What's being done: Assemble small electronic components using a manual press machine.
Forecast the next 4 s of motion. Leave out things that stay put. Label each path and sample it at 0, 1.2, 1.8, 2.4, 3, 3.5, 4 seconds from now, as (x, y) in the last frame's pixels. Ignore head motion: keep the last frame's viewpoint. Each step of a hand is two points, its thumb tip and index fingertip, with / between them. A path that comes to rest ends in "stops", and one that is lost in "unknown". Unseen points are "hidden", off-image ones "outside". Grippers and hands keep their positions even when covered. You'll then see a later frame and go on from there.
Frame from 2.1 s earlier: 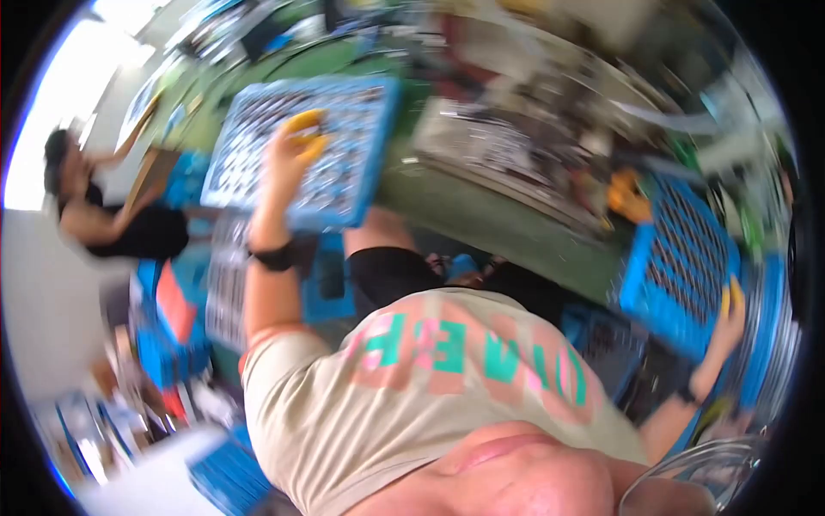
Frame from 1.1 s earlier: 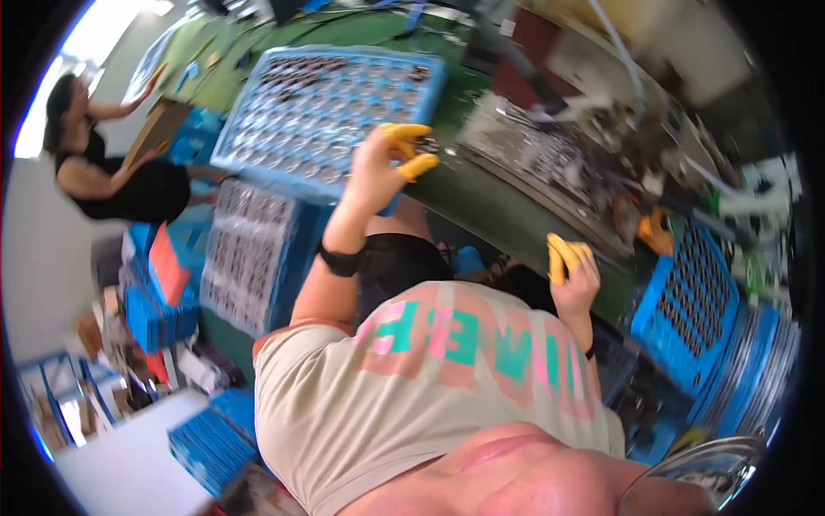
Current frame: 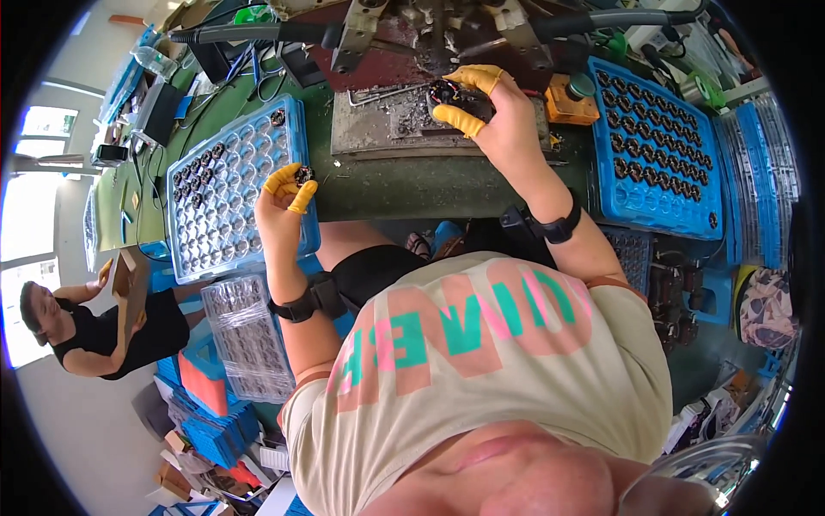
black ring component with copper coils: (304, 175) (437, 92) stops
black ring component with copper coils: (445, 93) (555, 115) (574, 101) (544, 142) (534, 171) (714, 138) (696, 119)
black ring component with copper coils: hidden hidden hidden hidden hidden (234, 181) (271, 171)
left hand: (314, 185)/(298, 168) (451, 111)/(426, 75) (246, 149)/(233, 143) (232, 132)/(227, 129) (219, 139)/(204, 134) (244, 189)/(227, 172) (281, 181)/(261, 160)
right hand: (438, 117)/(454, 77) (541, 130)/(566, 106) (554, 105)/(574, 87) (521, 160)/(534, 139) (526, 188)/(549, 160) (715, 145)/(722, 135) (697, 125)/(696, 111)

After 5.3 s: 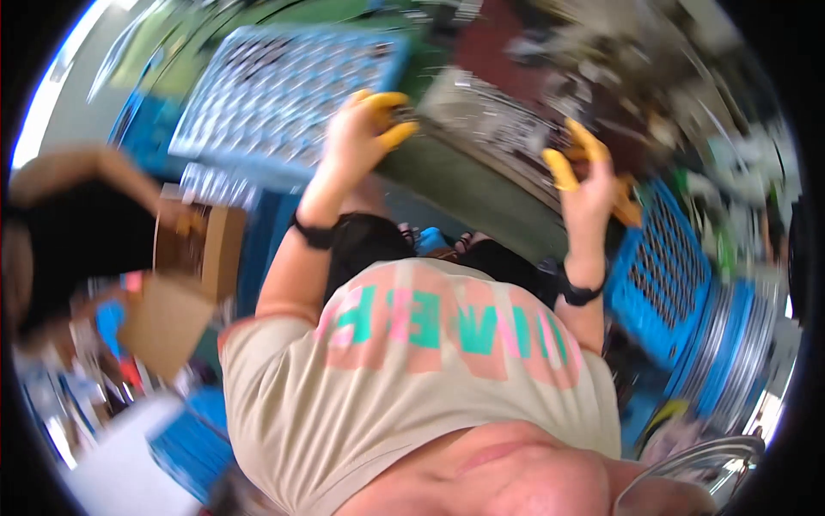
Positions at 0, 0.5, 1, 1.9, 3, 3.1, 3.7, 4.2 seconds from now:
black ring component with copper coils: (563, 141) (581, 216) (558, 238) (556, 238) (555, 231) (552, 228) (548, 232) (544, 239)
black ring component with copper coils: (401, 115) (551, 120) (570, 120) (556, 134) stops
left hand: (409, 130)/(404, 103) (565, 149)/(558, 115) (579, 154)/(575, 119) (221, 225)/(206, 229) (277, 216)/(269, 221) (289, 211)/(281, 217) (324, 176)/(313, 174) (536, 147)/(539, 111)
right hand: (546, 155)/(570, 129) (573, 212)/(592, 196) (551, 234)/(573, 220) (554, 231)/(571, 216) (553, 226)/(573, 214) (550, 225)/(571, 212) (533, 237)/(558, 226) (529, 244)/(554, 231)

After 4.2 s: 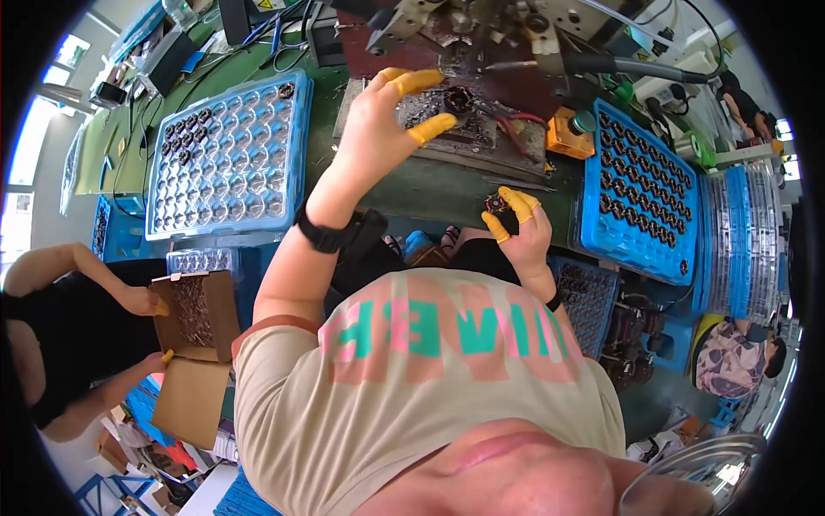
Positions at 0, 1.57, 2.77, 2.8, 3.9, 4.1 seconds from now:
black ring component with copper coils: (496, 204) (573, 157) (574, 160) (578, 161) (568, 147) (566, 145)
left hand: (444, 120)/(433, 86) (491, 113)/(476, 79) (439, 129)/(423, 85) (414, 137)/(401, 96) (177, 323)/(173, 318) (170, 333)/(167, 326)
right hand: (487, 215)/(505, 193) (562, 154)/(583, 135) (559, 160)/(580, 144) (563, 162)/(584, 146) (558, 149)/(578, 132) (554, 150)/(573, 131)

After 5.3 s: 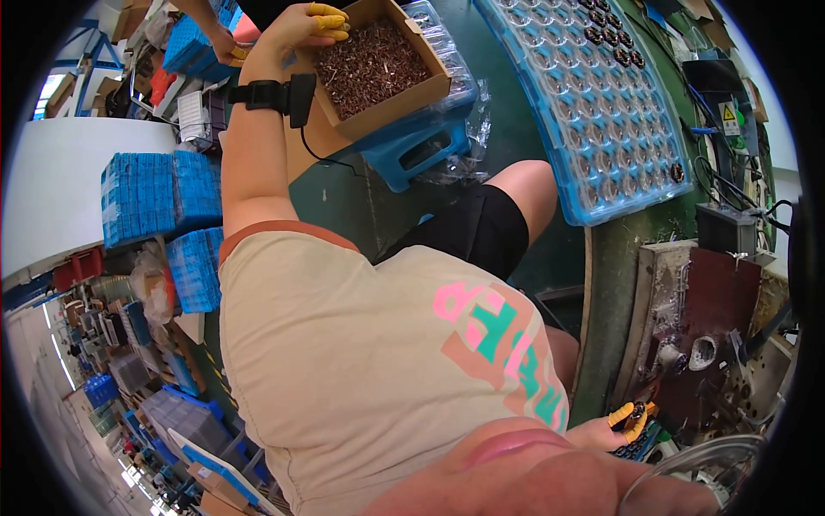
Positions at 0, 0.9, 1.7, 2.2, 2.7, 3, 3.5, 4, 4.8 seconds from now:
black ring component with copper coils: (637, 412) (640, 411) (638, 408) (615, 431) (615, 423) (621, 418) (612, 417) (643, 416) (640, 429)
left hand: (327, 23)/(339, 18) (346, 50)/(353, 44) (387, 8)/(408, 10) outside outside (570, 101)/(598, 93) (602, 230)/(622, 228) (593, 228)/(614, 224) (579, 195)/(610, 208)
right hand: (633, 407)/(645, 415) (637, 404)/(650, 412) (635, 399)/(651, 409) (612, 427)/(623, 436) (610, 415)/(624, 428) (614, 407)/(630, 425) (605, 407)/(620, 424) (641, 408)/(650, 421) (643, 419)/(653, 430)

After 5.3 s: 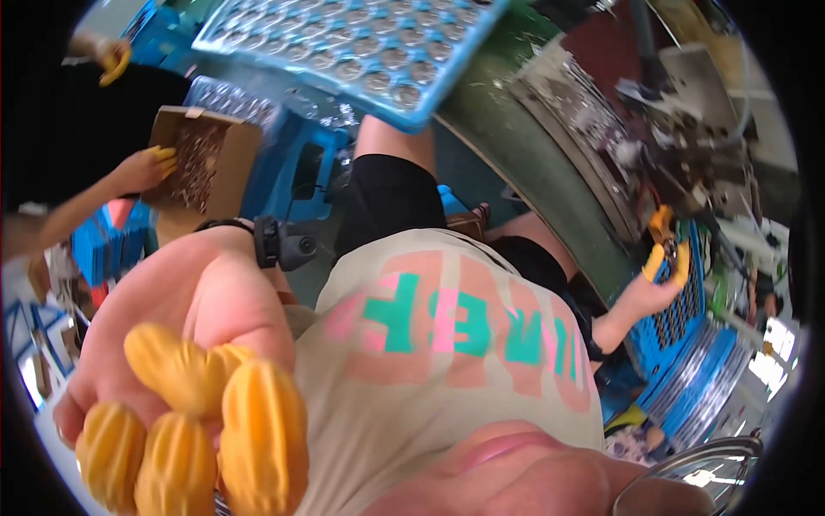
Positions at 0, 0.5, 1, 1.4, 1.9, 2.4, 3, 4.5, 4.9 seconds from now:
black ring component with copper coils: (670, 249) (648, 252) (638, 246) (654, 297) (605, 239) (558, 219) (642, 302) hidden hidden
left hand: (225, 448)/(186, 494) (417, 275)/(396, 324) (377, 86)/(412, 66) (406, 83)/(438, 72) (568, 196)/(580, 192) (550, 202)/(548, 192) (511, 147)/(521, 139) (480, 5)/outside outside
right hand: (661, 246)/(683, 250) (635, 248)/(662, 251) (625, 249)/(656, 250) (643, 299)/(667, 300) (598, 258)/(628, 240) (561, 245)/(579, 213) (630, 305)/(653, 301) (623, 234)/(634, 221) (632, 223)/(645, 212)

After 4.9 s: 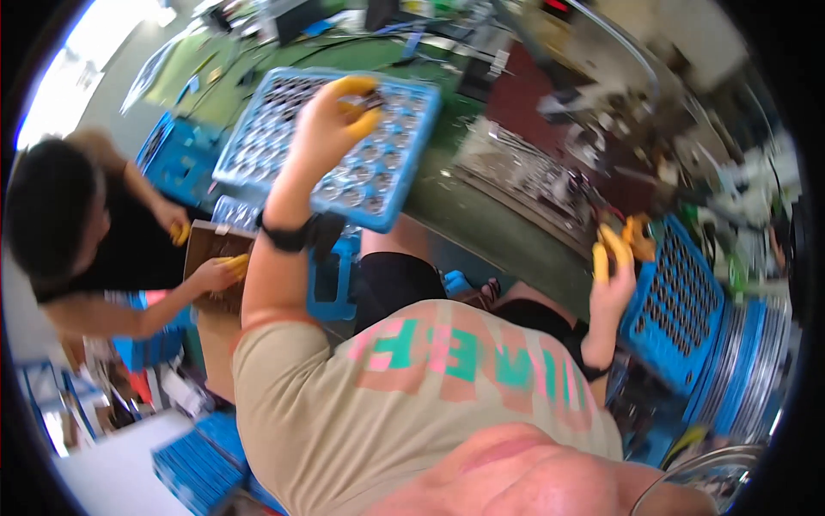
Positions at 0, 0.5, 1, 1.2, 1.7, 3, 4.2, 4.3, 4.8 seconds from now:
black ring component with copper coils: (576, 184) (579, 183) (605, 241) (584, 273) (582, 271) (637, 253) (617, 270) (619, 271) (648, 243)
black ring component with copper coils: (370, 101) (338, 174) (528, 180) (575, 179) (573, 174) (578, 181) stops
left hand: (377, 117)/(374, 88) (339, 188)/(328, 158) (539, 200)/(539, 165) (580, 202)/(583, 169) (578, 197)/(578, 168) (394, 189)/(397, 165) (72, 259)/(65, 213) (60, 248)/(55, 202) (65, 252)/(60, 200)
right hand: (600, 249)/(609, 234) (562, 199)/(592, 176) (590, 242)/(612, 226) (569, 275)/(594, 261) (565, 273)/(591, 259) (613, 255)/(642, 247) (590, 272)/(623, 259) (589, 273)/(623, 261) (633, 242)/(661, 239)

